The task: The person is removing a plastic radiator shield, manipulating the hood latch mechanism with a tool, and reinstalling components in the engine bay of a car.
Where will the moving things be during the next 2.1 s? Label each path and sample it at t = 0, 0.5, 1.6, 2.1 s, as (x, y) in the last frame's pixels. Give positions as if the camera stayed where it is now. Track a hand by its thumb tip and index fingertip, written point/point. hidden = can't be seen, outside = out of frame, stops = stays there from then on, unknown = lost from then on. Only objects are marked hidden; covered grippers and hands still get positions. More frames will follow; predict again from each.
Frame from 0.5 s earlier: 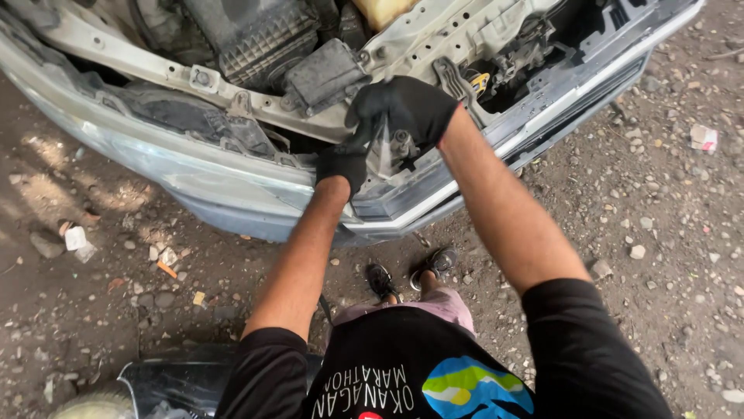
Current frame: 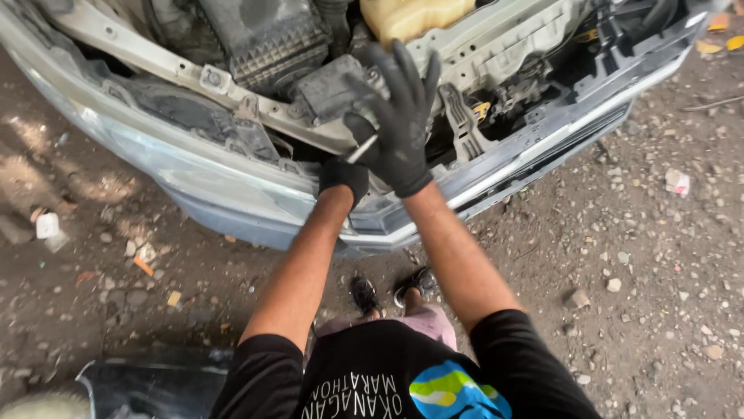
metal T-handle socket wrench: (365, 145) (392, 151) (361, 137) (390, 152)
left hand: (360, 158)/(363, 151) (361, 169)/(364, 162) (361, 172)/(357, 152) (376, 172)/(371, 159)
right hand: (352, 107)/(351, 77) (377, 129)/(366, 130) (335, 166)/(324, 162) (374, 134)/(361, 129)

